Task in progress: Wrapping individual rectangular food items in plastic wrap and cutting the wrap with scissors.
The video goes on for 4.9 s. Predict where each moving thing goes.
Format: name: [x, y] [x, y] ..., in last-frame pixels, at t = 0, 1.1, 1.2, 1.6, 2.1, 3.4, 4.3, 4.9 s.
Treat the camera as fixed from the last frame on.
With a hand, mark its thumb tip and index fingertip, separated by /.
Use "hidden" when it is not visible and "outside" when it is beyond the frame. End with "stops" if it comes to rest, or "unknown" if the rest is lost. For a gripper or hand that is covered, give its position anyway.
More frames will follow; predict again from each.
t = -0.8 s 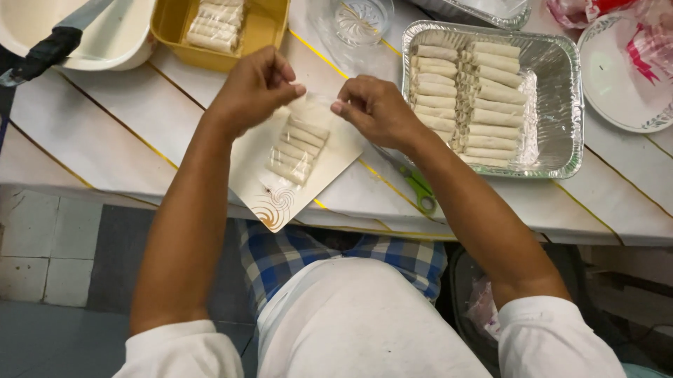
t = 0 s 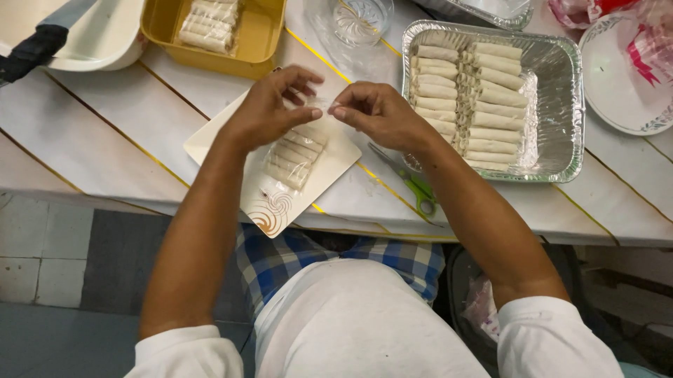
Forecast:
spring rolls in clear plastic wrap: [294, 155] [295, 153] [296, 151] [297, 151] [294, 156] [314, 160] stops
left hand: [320, 115]/[321, 84] [314, 101]/[319, 96] [320, 95]/[320, 90] [315, 102]/[309, 93] [316, 125]/[313, 131] [352, 123]/[350, 127] [355, 125]/[352, 132] [356, 124]/[353, 132]
right hand: [334, 111]/[333, 115] [356, 98]/[355, 99] [343, 101]/[356, 104] [333, 112]/[349, 116] [318, 88]/[307, 90] [380, 126]/[383, 93] [373, 152]/[386, 121] [411, 139]/[414, 131]

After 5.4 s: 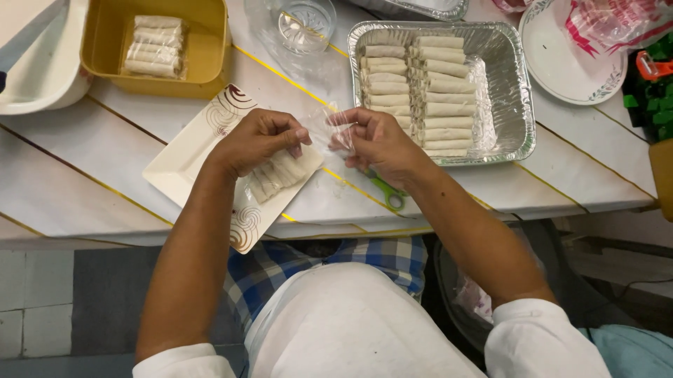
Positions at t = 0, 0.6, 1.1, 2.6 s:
small piece of clear plastic wrap: [330, 131] [337, 127] [355, 126] hidden
right hand: [336, 136]/[331, 122] [368, 128]/[362, 118] [372, 124]/[372, 117] [347, 72]/[336, 58]

